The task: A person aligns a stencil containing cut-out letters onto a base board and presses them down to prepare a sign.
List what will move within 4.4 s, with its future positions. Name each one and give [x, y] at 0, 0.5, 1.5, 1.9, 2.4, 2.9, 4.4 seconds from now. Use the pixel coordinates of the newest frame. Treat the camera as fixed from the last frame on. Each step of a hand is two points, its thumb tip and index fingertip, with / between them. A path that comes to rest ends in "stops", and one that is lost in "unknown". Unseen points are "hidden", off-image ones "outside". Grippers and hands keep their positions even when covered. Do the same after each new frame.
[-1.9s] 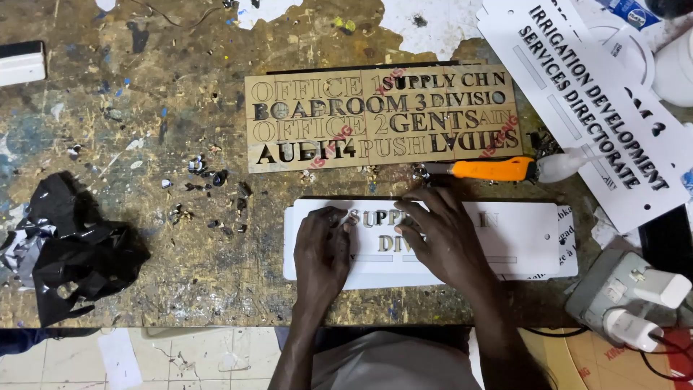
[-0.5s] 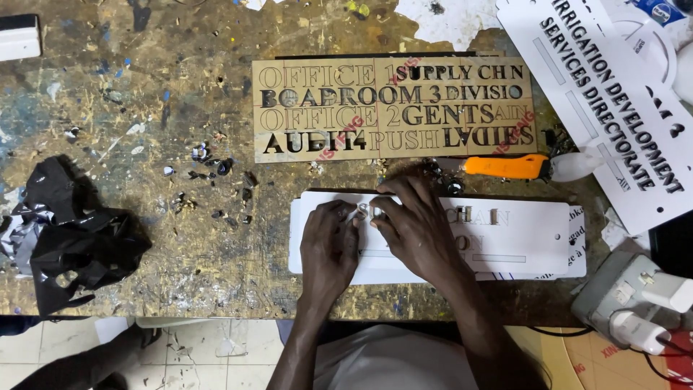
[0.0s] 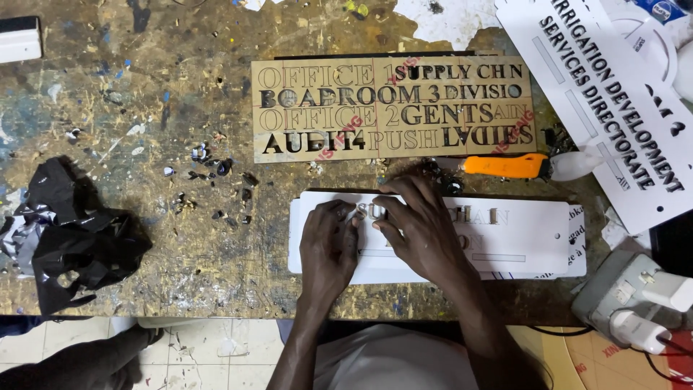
brown cut-out letter stencil sheet (BOADROOM, GENTS, AUDIT): [393, 109] [393, 109] [393, 109] [392, 105] [391, 106] [387, 122] [562, 63]
left hand: [353, 218]/[355, 210] [353, 218]/[355, 211] [340, 183]/[330, 162] [318, 145]/[280, 115] [281, 123]/[247, 103] [241, 146]/[222, 121] [331, 74]/[245, 49]
right hand: [376, 221]/[375, 204] [399, 224]/[394, 212] [486, 182]/[488, 161] [497, 151]/[520, 118] [505, 134]/[515, 114] [528, 137]/[541, 116] [602, 98]/[596, 80]

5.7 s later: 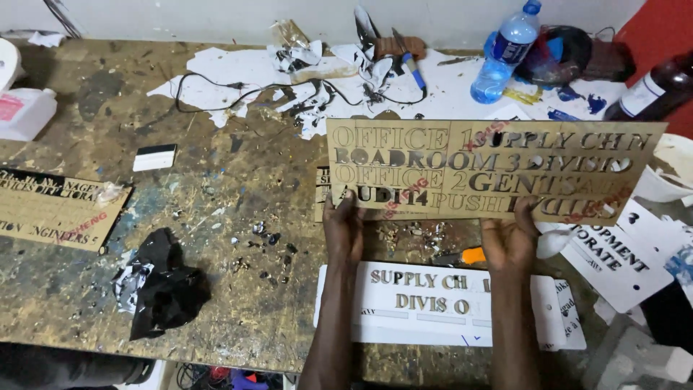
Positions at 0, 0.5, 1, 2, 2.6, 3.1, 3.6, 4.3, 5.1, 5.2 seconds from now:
brown cut-out letter stencil sheet (BOADROOM, GENTS, AUDIT): [485, 170] [459, 173] [440, 163] [426, 171] [431, 174] [410, 165] [401, 171] [352, 192] [365, 198] [366, 200]
left hand: [350, 195]/[341, 186] [343, 203]/[350, 191] [334, 198]/[344, 182] [321, 199]/[332, 185] [349, 210]/[351, 200] [372, 207]/[372, 191] [368, 219]/[366, 199] [323, 227]/[326, 214] [316, 238]/[328, 220] [318, 235]/[331, 217]
right hand: [531, 194]/[527, 188] [508, 204]/[500, 201] [464, 205]/[463, 202] [468, 224]/[477, 201] [477, 222]/[483, 205] [447, 232]/[434, 222] [417, 248]/[425, 212] [457, 269]/[446, 253] [432, 282]/[413, 272] [418, 285]/[399, 273]

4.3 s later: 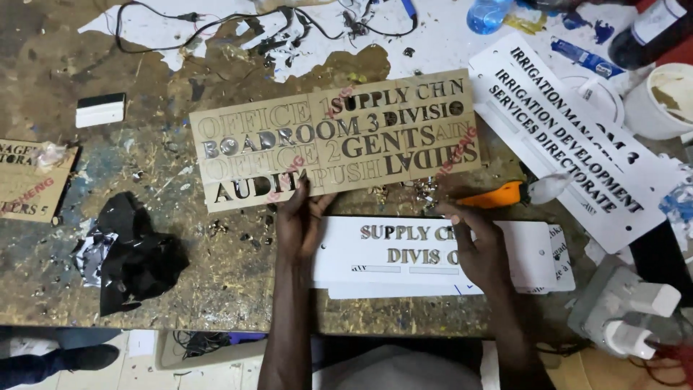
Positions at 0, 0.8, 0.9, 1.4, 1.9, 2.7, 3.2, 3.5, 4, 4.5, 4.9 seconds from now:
brown cut-out letter stencil sheet (BOADROOM, GENTS, AUDIT): [338, 142] [353, 149] [353, 151] [362, 149] [377, 155] [390, 152] [389, 150] [346, 168] [342, 112] [291, 147] [301, 170]
left hand: [307, 183]/[310, 168] [301, 195]/[313, 175] [303, 192]/[315, 172] [313, 194]/[325, 173] [332, 198]/[343, 177] [347, 204]/[349, 182] [348, 200]/[348, 180] [302, 207]/[304, 187] [283, 143]/[292, 134] [238, 161]/[252, 159] [229, 172]/[245, 159]
right hand: [453, 221]/[442, 205] [427, 237]/[407, 227] [412, 240]/[393, 229] [471, 226]/[459, 220] [472, 220]/[462, 210] [440, 202]/[429, 196] [442, 200]/[437, 190] [476, 202]/[484, 177] [464, 174]/[463, 153] [463, 155]/[470, 140] [467, 156]/[474, 138]

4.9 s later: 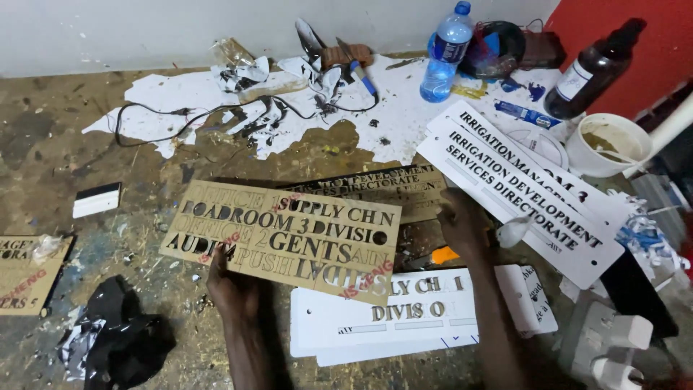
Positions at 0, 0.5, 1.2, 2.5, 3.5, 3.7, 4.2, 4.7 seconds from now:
brown cut-out letter stencil sheet (BOADROOM, GENTS, AUDIT): [284, 238] [292, 218] [339, 159] [393, 141] [396, 132] [391, 139] [375, 146] [374, 150]
left hand: [215, 248]/[230, 234] [232, 237]/[250, 226] [247, 214]/[250, 198] [322, 244]/[297, 217] [401, 214]/[393, 200] [398, 217]/[393, 200] [400, 223]/[394, 201] [229, 235]/[253, 218]
right hand: [437, 208]/[441, 192] [434, 209]/[417, 200] [441, 181]/[445, 162] [494, 205]/[507, 182] [502, 213]/[514, 191] [499, 213]/[509, 188] [483, 216]/[493, 194] [478, 214]/[487, 187]

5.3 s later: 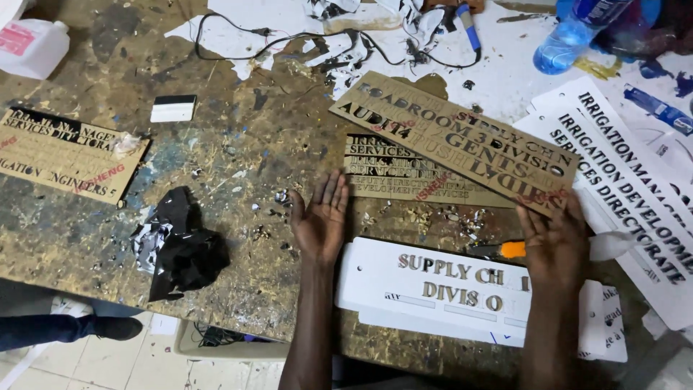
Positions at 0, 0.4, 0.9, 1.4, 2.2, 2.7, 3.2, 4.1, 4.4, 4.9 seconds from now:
brown cut-out letter stencil sheet (BOADROOM, GENTS, AUDIT): [457, 143] [471, 131] [465, 128] [467, 128] [459, 130] [465, 132] [464, 132] [460, 134] [457, 137] [414, 167]
left hand: [290, 190]/[329, 172] [289, 190]/[321, 170] [294, 189]/[332, 172] [293, 190]/[328, 173] [317, 190]/[307, 174] [408, 257]/[407, 227] [439, 249]/[428, 217] [414, 215]/[423, 199] [349, 187]/[345, 173] [344, 182]/[346, 177]
right hand: [555, 214]/[566, 190] [563, 202]/[591, 163] [566, 193]/[589, 156] [571, 191]/[587, 158] [581, 185]/[574, 169] [578, 185]/[580, 165] [575, 187]/[578, 168] [567, 193]/[565, 176] [559, 189]/[559, 174] [541, 183]/[534, 176]

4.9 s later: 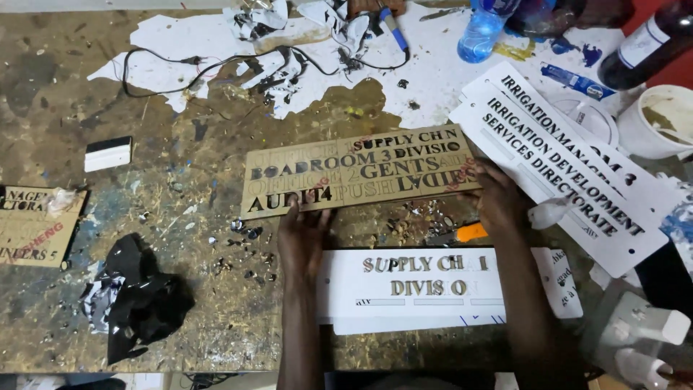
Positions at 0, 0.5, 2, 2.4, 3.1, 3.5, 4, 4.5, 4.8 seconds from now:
brown cut-out letter stencil sheet (BOADROOM, GENTS, AUDIT): [360, 172] [356, 171] [373, 154] [377, 154] [366, 157] [361, 162] [360, 167] [362, 173] [361, 174]
left hand: [293, 200]/[297, 193] [298, 199]/[304, 194] [310, 207]/[308, 195] [310, 207]/[315, 210] [309, 203]/[310, 192] [307, 200]/[310, 194] [308, 200]/[322, 200] [321, 215]/[328, 229] [347, 225]/[349, 231]
right hand: [478, 168]/[472, 162] [448, 187]/[455, 173] [486, 170]/[489, 152] [480, 176]/[489, 154] [481, 171]/[485, 154] [468, 166]/[473, 152] [470, 170]/[471, 166] [477, 175]/[483, 157] [435, 211]/[430, 198]

